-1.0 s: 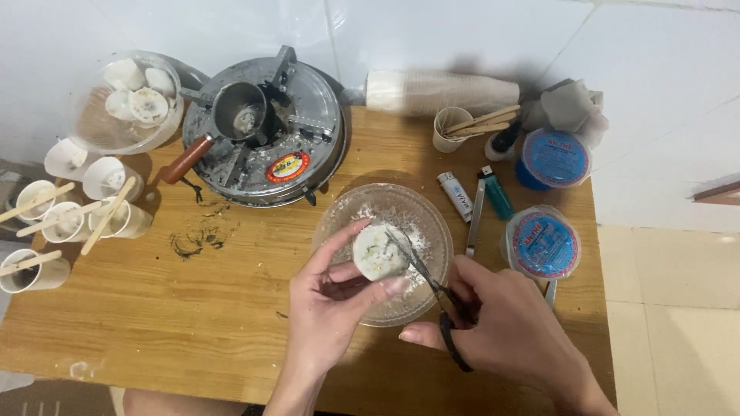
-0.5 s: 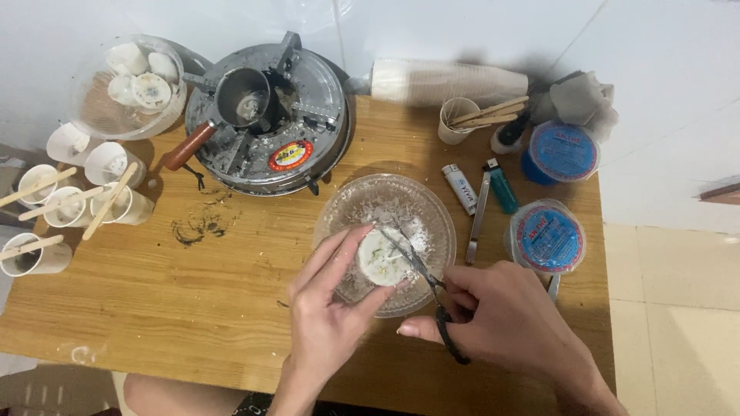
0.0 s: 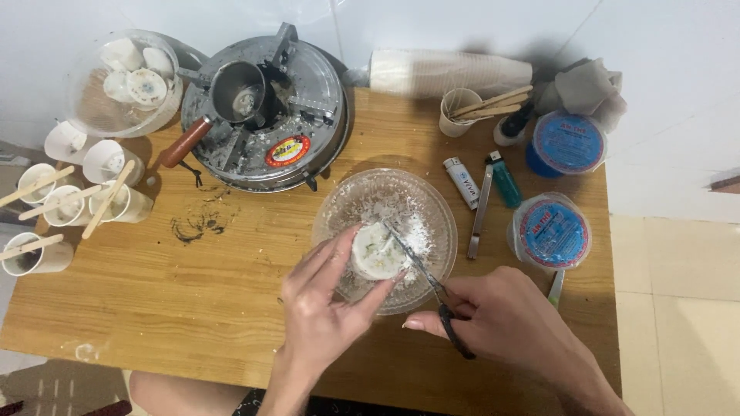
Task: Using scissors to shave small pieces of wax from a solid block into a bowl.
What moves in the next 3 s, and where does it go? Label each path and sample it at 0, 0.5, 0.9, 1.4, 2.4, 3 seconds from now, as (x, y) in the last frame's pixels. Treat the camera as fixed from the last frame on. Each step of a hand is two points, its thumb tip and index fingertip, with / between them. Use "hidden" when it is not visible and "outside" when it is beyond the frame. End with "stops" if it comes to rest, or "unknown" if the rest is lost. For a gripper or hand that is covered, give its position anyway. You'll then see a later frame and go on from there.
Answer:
round white wax block: (378, 252) (378, 251) (382, 255) (374, 251) (375, 244) (357, 241)
left hand: (393, 271)/(357, 228) (394, 281)/(360, 226) (393, 280)/(360, 231) (386, 276)/(355, 221) (386, 267)/(352, 221) (369, 280)/(347, 214)
right hand: (409, 328)/(482, 313) (393, 350)/(479, 315) (404, 325)/(481, 319) (394, 342)/(477, 317) (403, 314)/(476, 317) (396, 340)/(479, 315)

